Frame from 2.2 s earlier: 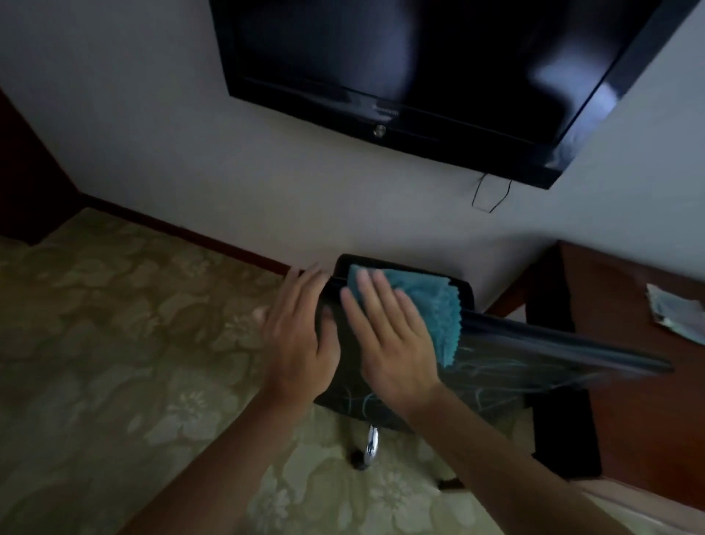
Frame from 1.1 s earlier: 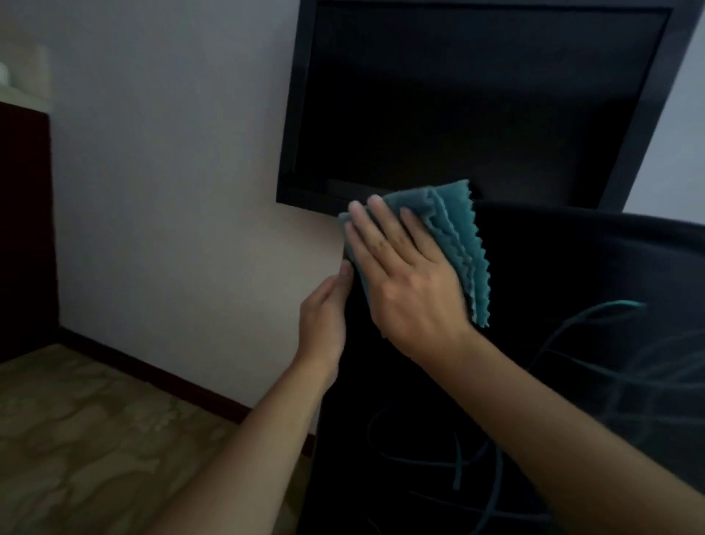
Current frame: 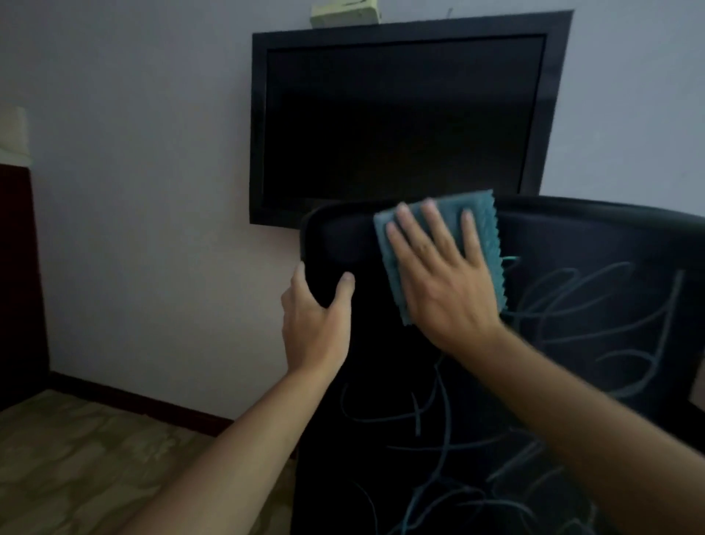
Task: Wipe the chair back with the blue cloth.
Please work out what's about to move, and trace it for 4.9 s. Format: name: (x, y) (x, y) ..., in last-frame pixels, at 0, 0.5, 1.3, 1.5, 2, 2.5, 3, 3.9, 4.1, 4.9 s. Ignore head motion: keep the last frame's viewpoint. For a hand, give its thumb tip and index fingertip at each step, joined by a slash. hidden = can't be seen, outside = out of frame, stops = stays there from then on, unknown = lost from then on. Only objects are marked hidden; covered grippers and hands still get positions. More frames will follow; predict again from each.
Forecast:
blue cleaning cloth: (442, 257) (485, 263) (538, 297) (580, 277) (600, 282) (643, 322) (655, 298) (632, 372) (588, 420) (597, 414)
left hand: (349, 273)/(308, 263) (396, 271)/(311, 241) (498, 267)/(492, 220) (536, 257)/(538, 202) (509, 253)/(521, 201) (607, 259)/(642, 227) (586, 263)/(617, 239) (595, 272)/(626, 244) (599, 300)/(638, 271) (496, 384)/(533, 356)
right hand: (409, 262)/(403, 216) (453, 275)/(453, 228) (512, 303)/(511, 259) (546, 291)/(555, 253) (572, 290)/(585, 254) (626, 334)/(637, 308) (626, 305)/(663, 275) (612, 373)/(641, 335) (567, 428)/(587, 395) (573, 409)/(599, 377)

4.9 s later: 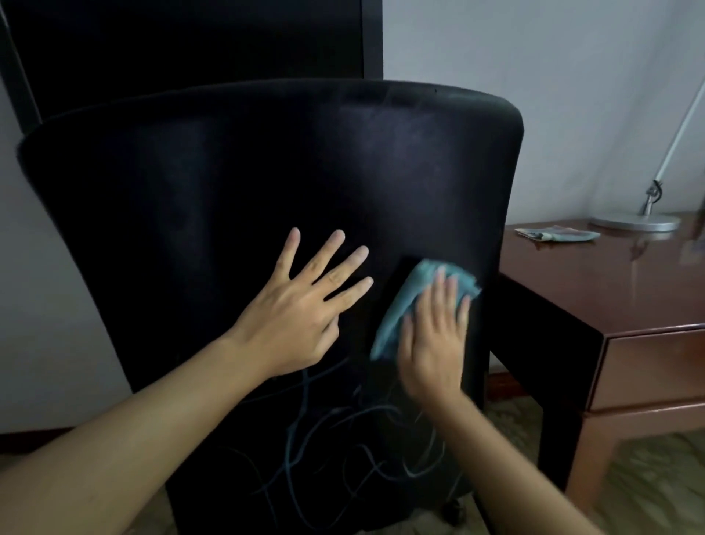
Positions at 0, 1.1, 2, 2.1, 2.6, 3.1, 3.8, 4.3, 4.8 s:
blue cleaning cloth: (427, 309) (379, 267) (293, 371) (274, 312) (213, 333) (197, 355) (154, 298) (193, 406) (234, 441)
left hand: (333, 308)/(364, 270) (314, 311)/(328, 253) (196, 373)/(206, 326) (182, 377)/(192, 333) (135, 404)/(91, 365) (123, 367)/(130, 353) (96, 368)/(136, 365) (108, 386)/(137, 386) (145, 471)/(169, 462)
right hand: (409, 310)/(427, 275) (362, 274)/(366, 230) (288, 397)/(254, 357) (258, 333)/(237, 288) (189, 355)/(167, 305) (178, 382)/(141, 338) (126, 321)/(107, 274) (172, 446)/(152, 401) (220, 487)/(190, 447)

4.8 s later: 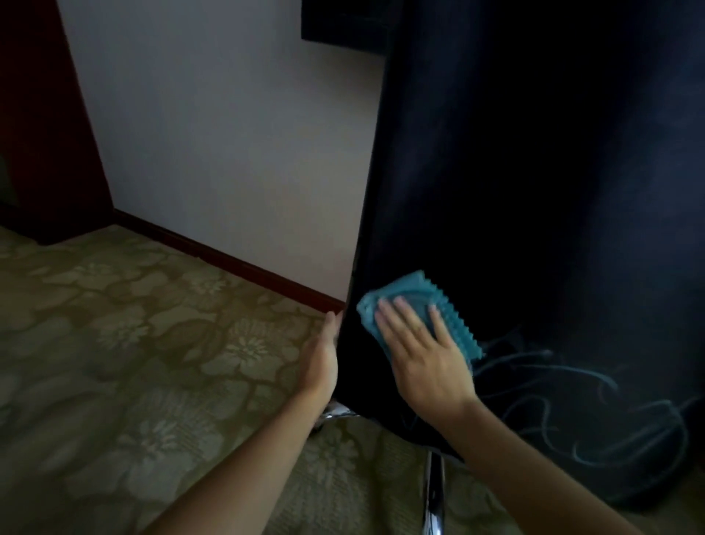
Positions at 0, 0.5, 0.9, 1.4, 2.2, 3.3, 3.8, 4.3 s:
blue cleaning cloth: (419, 324) (385, 357) (386, 338) (373, 366) (429, 384) (482, 442) (505, 447) (561, 420)
left hand: (337, 309)/(353, 313) (325, 320)/(346, 326) (325, 347)/(339, 352) (325, 355)/(335, 361) (358, 385)/(350, 362) (454, 397)/(468, 374) (495, 407)/(511, 385) (544, 413)/(564, 399)
right hand: (394, 355)/(381, 309) (362, 392)/(348, 347) (360, 368)/(354, 322) (350, 396)/(338, 351) (420, 406)/(408, 364) (487, 466)/(466, 430) (498, 472)/(485, 436) (540, 444)/(548, 419)

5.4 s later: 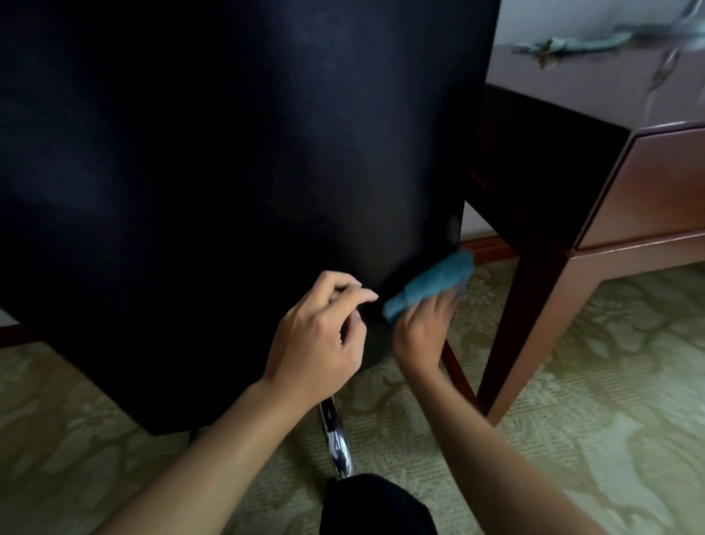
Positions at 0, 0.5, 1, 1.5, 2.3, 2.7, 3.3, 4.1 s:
blue cleaning cloth: (432, 286) (447, 221) (410, 356) (398, 252) (323, 103) outside (359, 352) (287, 382)
left hand: (356, 311)/(372, 296) (375, 311)/(392, 298) (378, 336)/(394, 325) (337, 267)/(356, 246) (223, 148)/(238, 102) (41, 109)/(40, 49) (283, 392)/(292, 378) (186, 409)/(193, 398)
right hand: (414, 297)/(434, 275) (452, 213)/(469, 199) (402, 356)/(431, 332) (386, 255)/(428, 217) (288, 148)/(246, 63) outside (360, 387)/(317, 365) (287, 420)/(254, 404)

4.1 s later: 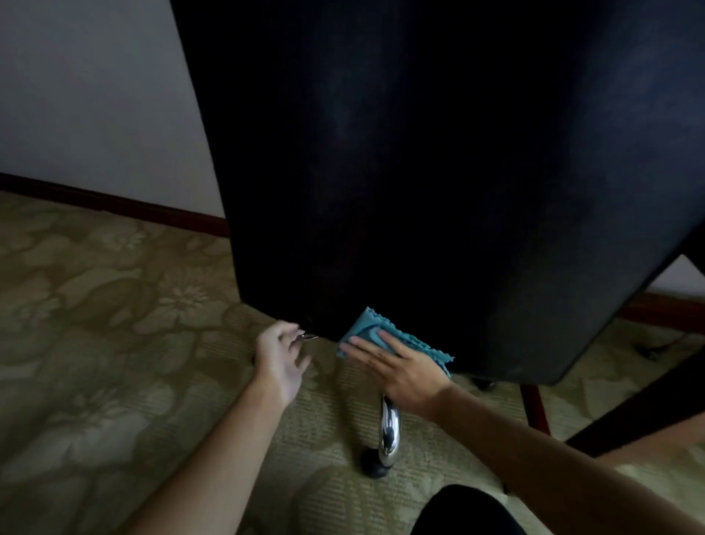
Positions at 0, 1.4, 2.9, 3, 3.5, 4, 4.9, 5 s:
blue cleaning cloth: (392, 343) (290, 306) (470, 374) (483, 376) (549, 345) (520, 116) outside outside
left hand: (298, 327)/(307, 320) (247, 329)/(283, 313) (409, 351)/(423, 352) (405, 350)/(422, 353) (426, 345)/(445, 366) (411, 259)/(443, 259) outside outside
right hand: (381, 378)/(355, 350) (265, 339)/(250, 310) (473, 375)/(473, 359) (489, 372)/(492, 357) (490, 343)/(546, 314) (469, 174)/(430, 117) outside outside

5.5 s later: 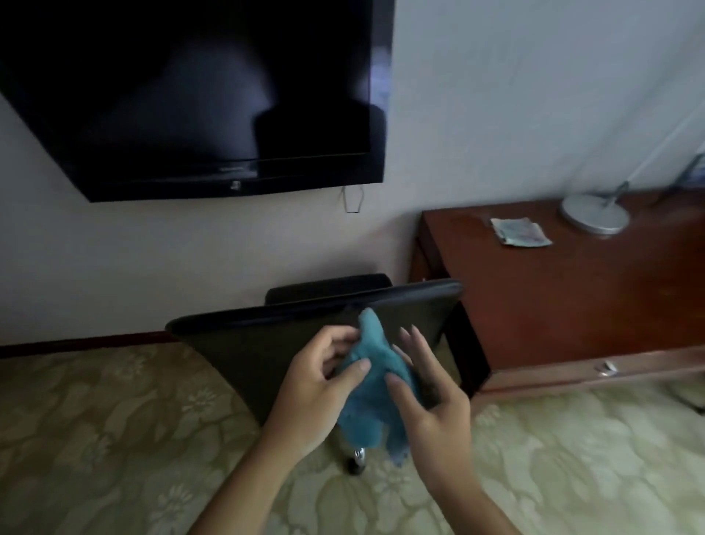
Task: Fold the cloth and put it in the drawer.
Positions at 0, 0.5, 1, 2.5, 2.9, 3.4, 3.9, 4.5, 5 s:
blue cleaning cloth: (374, 388) outside outside outside (678, 159) (652, 165) (637, 167) (635, 154) (634, 224)
left hand: (367, 364)/(364, 335) (699, 358)/outside outside (676, 142)/(664, 159) (655, 151)/(639, 158) (640, 163)/(617, 158) (625, 159)/(628, 153) (624, 154)/(624, 149) (624, 210)/(615, 210)
right hand: (386, 378)/(405, 330) outside outside outside (700, 146)/outside (670, 153)/(675, 137) (655, 162)/(642, 154) (654, 141)/(637, 142) (644, 212)/(641, 209)

